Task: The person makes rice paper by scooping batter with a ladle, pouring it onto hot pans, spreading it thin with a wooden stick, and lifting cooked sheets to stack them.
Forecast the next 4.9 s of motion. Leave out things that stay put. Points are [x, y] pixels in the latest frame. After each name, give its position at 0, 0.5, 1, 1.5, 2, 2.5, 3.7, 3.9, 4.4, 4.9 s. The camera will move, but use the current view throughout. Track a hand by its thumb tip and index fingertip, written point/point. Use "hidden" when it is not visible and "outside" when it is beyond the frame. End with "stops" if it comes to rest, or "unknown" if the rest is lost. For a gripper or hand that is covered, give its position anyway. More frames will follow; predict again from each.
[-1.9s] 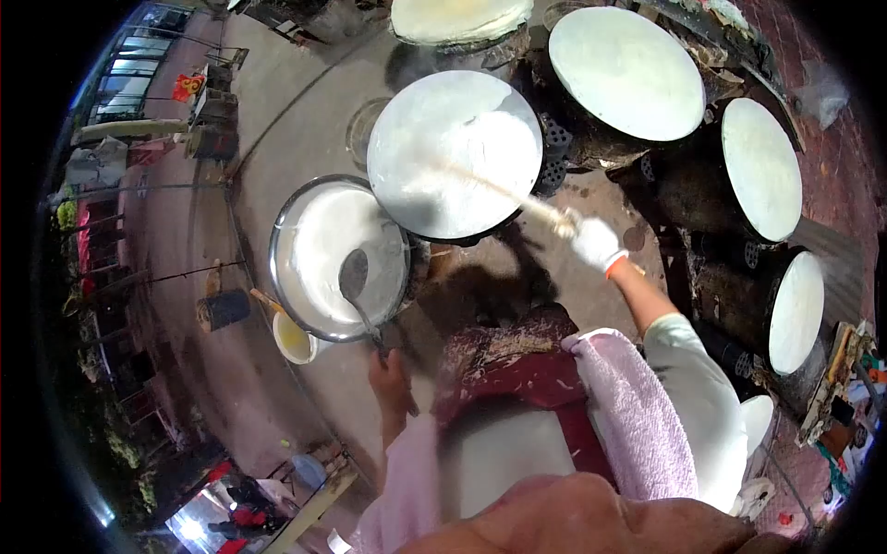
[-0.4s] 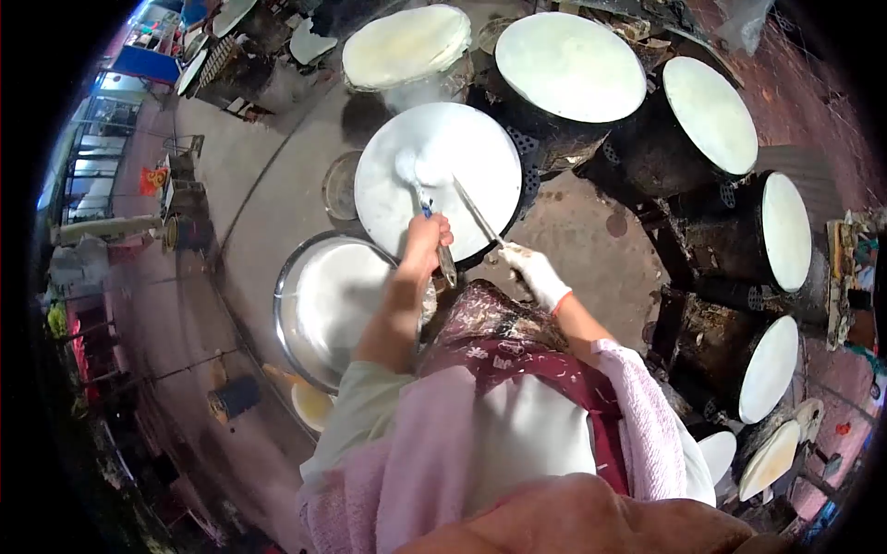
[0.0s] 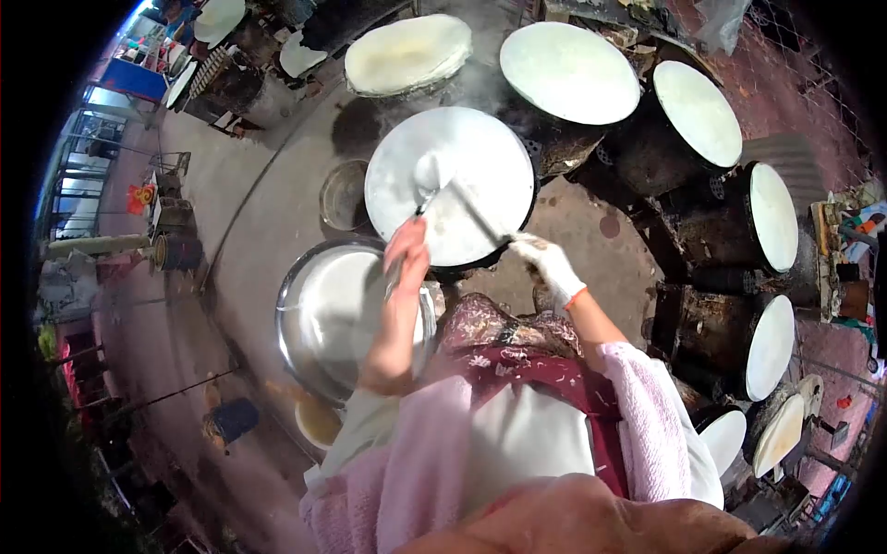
metal ladle: [424, 198] [422, 167] [720, 354] [796, 379] [823, 318] [833, 291] [826, 367] [806, 383] [813, 346] [800, 295]
long wooden stick: [492, 229] [519, 294] [715, 411] [737, 435] [786, 394] [834, 407] [801, 410] [796, 410] [760, 400] [772, 369]
round rice paper sheet: [769, 346] [769, 346] [769, 346] [769, 346] [761, 352] [805, 366] [776, 440] stops
left hand: [415, 227]/[424, 224] [426, 236]/[430, 241] [698, 349]/[698, 365] [791, 371]/[788, 384] [823, 303]/[819, 315] [831, 281]/[827, 290] [824, 365]/[818, 370] [803, 382]/[797, 384] [801, 347]/[804, 339] [791, 291]/[788, 290]
right hand: [518, 245]/[512, 241] [539, 321]/[545, 293] [682, 436]/[688, 438] [715, 446]/[717, 453] [767, 397]/[769, 412] [828, 397]/[826, 402] [789, 429]/[794, 431] [773, 426]/[776, 432] [746, 398]/[743, 405] [762, 367]/[758, 370]

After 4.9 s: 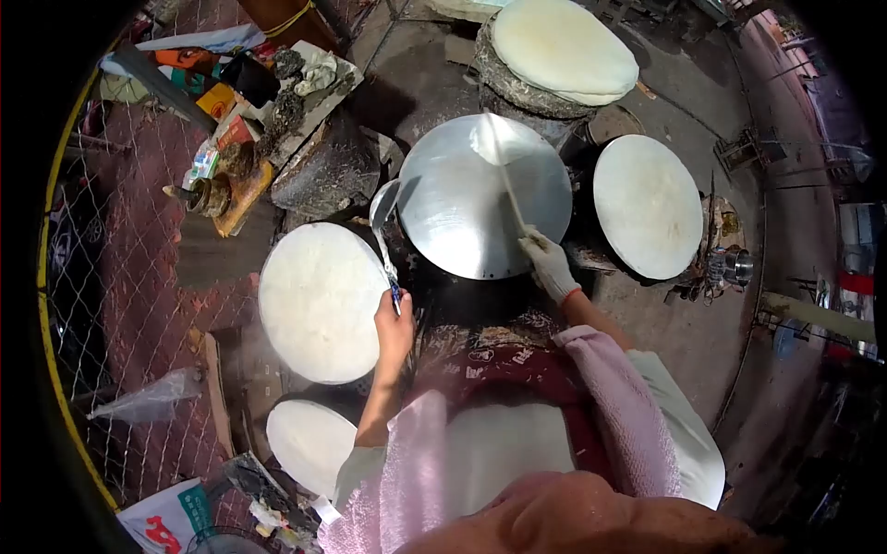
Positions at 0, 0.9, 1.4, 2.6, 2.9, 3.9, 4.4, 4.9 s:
metal ladle: [385, 249] [392, 308] [405, 323] [491, 298] [420, 299] [428, 369] [453, 348] [457, 342]
long wooden stick: [511, 197] [495, 185] [493, 153] [571, 231] [482, 256] [552, 260] [541, 180] [521, 170]
left hand: [406, 294]/[406, 296] [429, 344]/[430, 346] [447, 352]/[447, 355] [501, 351]/[490, 349] [456, 359]/[451, 357] [472, 399]/[472, 399] [497, 384]/[494, 384] [503, 380]/[500, 380]
right hand: [528, 243]/[528, 233] [554, 213]/[548, 208] [551, 177]/[541, 175] [606, 249]/[592, 247] [502, 295]/[499, 302] [565, 277]/[572, 271] [577, 223]/[585, 200] [567, 212]/[564, 190]

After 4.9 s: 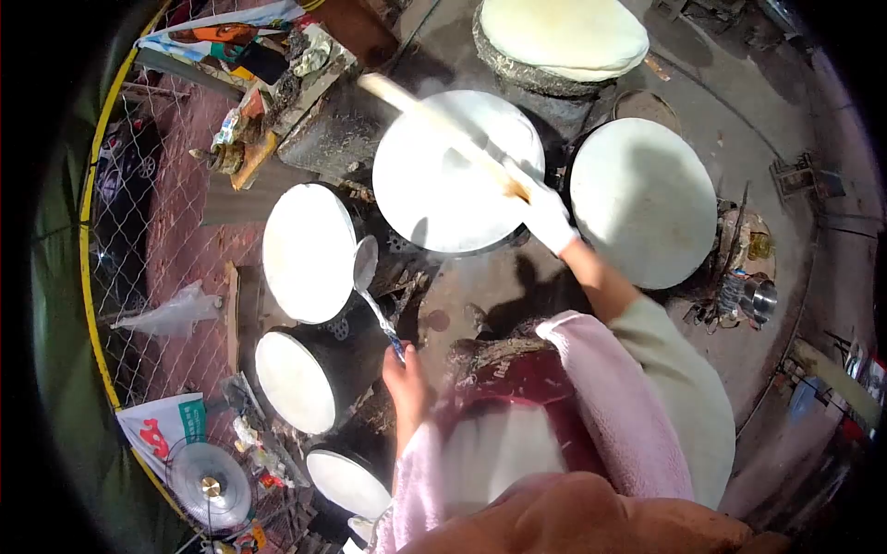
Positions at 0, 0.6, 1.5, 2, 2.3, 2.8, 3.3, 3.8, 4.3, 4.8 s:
metal ladle: [373, 302] [395, 282] [414, 189] [372, 222] [339, 227] [473, 246] [536, 241] [515, 247] [437, 287] [359, 291]
long wooden stick: [464, 145] [504, 197] [484, 267] [439, 247] [442, 270] [695, 337] [711, 307] [719, 273] [719, 154] [735, 84]
round rice paper sheet: [643, 202] [643, 202] [643, 202] [643, 202] [643, 202] [643, 202] [643, 202] [643, 202] [649, 206] [666, 181]
left hand: [409, 347]/[409, 347] [426, 327]/[427, 328] [421, 212]/[418, 220] [362, 233]/[373, 230] [327, 253]/[340, 257] [437, 275]/[464, 280] [492, 280]/[525, 283] [479, 290]/[503, 291] [417, 334]/[436, 327] [349, 322]/[366, 314]
right hand: [515, 192]/[514, 168] [543, 246]/[540, 240] [483, 291]/[486, 284] [448, 288]/[449, 282] [479, 311]/[487, 299] [669, 388]/[690, 382] [692, 361]/[713, 353] [713, 305]/[727, 293] [716, 219]/[726, 203] [729, 143]/[739, 117]

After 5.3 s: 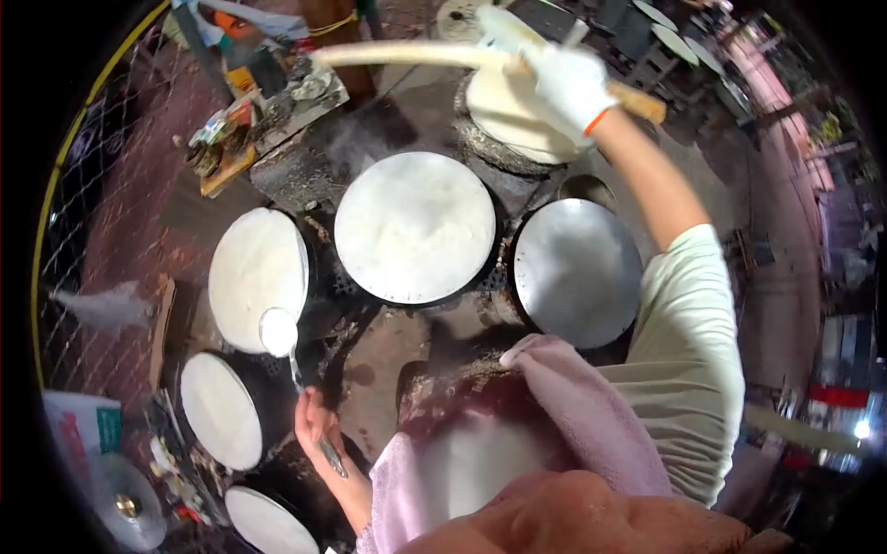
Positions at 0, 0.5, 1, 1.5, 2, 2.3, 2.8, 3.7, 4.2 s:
metal ladle: [294, 371] [380, 504] outside outside outside outside outside [605, 447] [640, 280]
long wooden stick: [478, 58] [515, 137] [493, 365] [465, 531] [518, 544] [545, 543] outside [638, 359] [653, 292]
round rice paper sheet: [524, 58] [531, 103] [534, 111] stops
left hand: [297, 398]/[310, 390] [390, 523]/[396, 511] outside outside outside outside outside [595, 481]/[605, 482] [643, 293]/[639, 298]
right hand: [543, 69]/[533, 55] [554, 138]/[547, 131] [557, 223]/[556, 205] [515, 519]/[495, 518] [538, 532]/[524, 529] [568, 528]/[556, 523] outside [650, 413]/[653, 398] [656, 337]/[665, 318]

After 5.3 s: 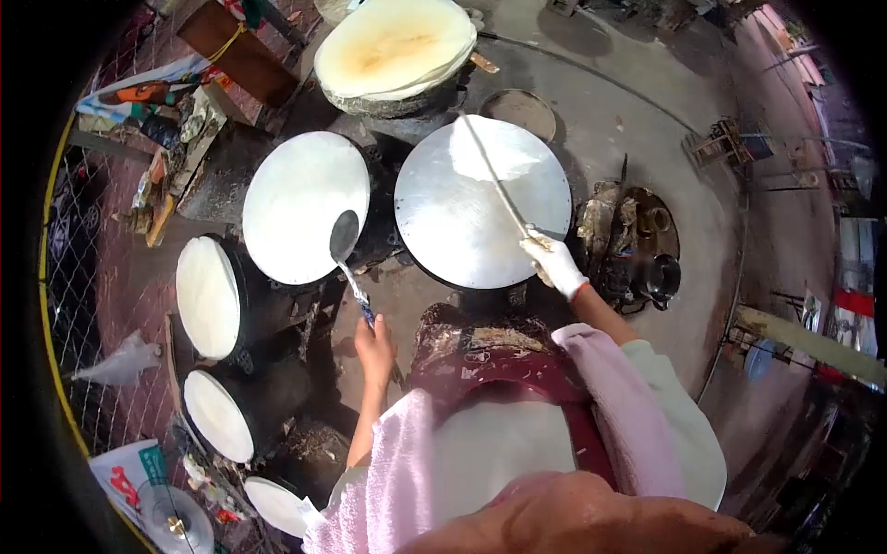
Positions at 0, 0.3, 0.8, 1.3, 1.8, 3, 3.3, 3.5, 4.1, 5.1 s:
metal ladle: [351, 277] [350, 289] [367, 316] [372, 339] [374, 327] [349, 327] [339, 381] [343, 398] [412, 386] [443, 376]
long wooden stick: [503, 194] [524, 176] [494, 189] [495, 194] [489, 162] [436, 270] [486, 265] [496, 290] [529, 273] [528, 173]
left hand: [380, 316]/[381, 325] [384, 322]/[386, 331] [406, 339]/[410, 347] [410, 364]/[414, 372] [406, 354]/[408, 362] [388, 369]/[387, 370] [374, 415]/[377, 417] [380, 427]/[383, 428] [454, 414]/[456, 416] [487, 404]/[489, 408]
right hand: [530, 248]/[528, 238] [558, 224]/[555, 216] [548, 215]/[540, 210] [558, 199]/[549, 194] [552, 182]/[540, 175] [449, 297]/[447, 304] [484, 288]/[485, 295] [491, 302]/[492, 312] [554, 295]/[565, 290] [580, 186]/[579, 171]

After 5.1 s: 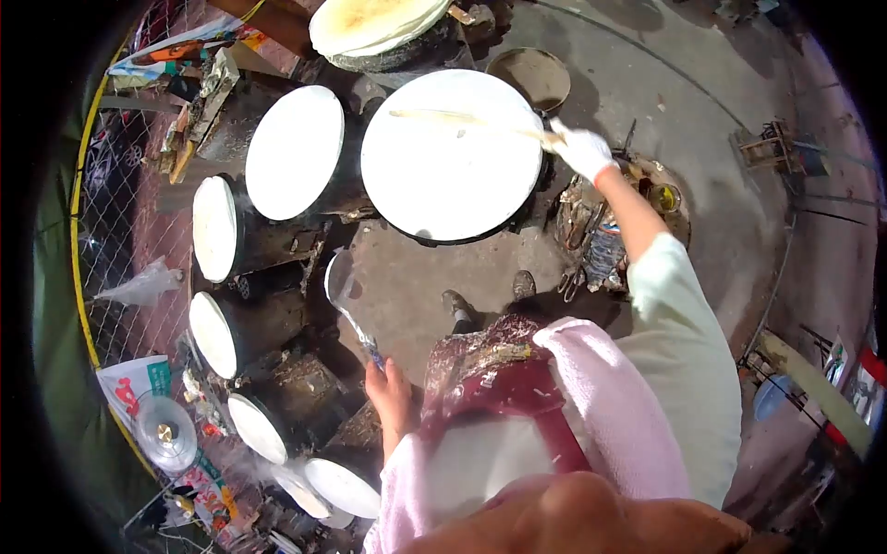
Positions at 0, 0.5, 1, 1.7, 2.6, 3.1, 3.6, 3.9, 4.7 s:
metal ladle: [351, 319] [373, 293] [429, 132] [411, 199] [224, 360] [205, 366] [161, 331] [163, 319] [159, 263]
long wooden stick: [492, 126] [546, 199] [530, 192] [469, 206] [345, 239] [216, 223] [193, 195] [173, 207] [177, 26]
round rice paper sheet: [213, 229] [213, 229] [213, 229] [213, 229] [213, 229] [213, 229] [215, 233] [198, 239] [185, 66]
left hand: [389, 357]/[393, 362] [404, 333]/[405, 343] [440, 155]/[440, 165] [407, 222]/[415, 219] [239, 377]/[247, 378] [213, 381]/[216, 376] [167, 345]/[169, 341] [168, 333]/[169, 328] [158, 281]/[162, 274]
right hand: [550, 143]/[557, 127] [560, 239]/[555, 232] [558, 252]/[559, 239] [498, 262]/[493, 263] [389, 282]/[395, 265] [244, 247]/[247, 235] [205, 221]/[211, 199] [186, 229]/[185, 218] [190, 25]/[185, 18]

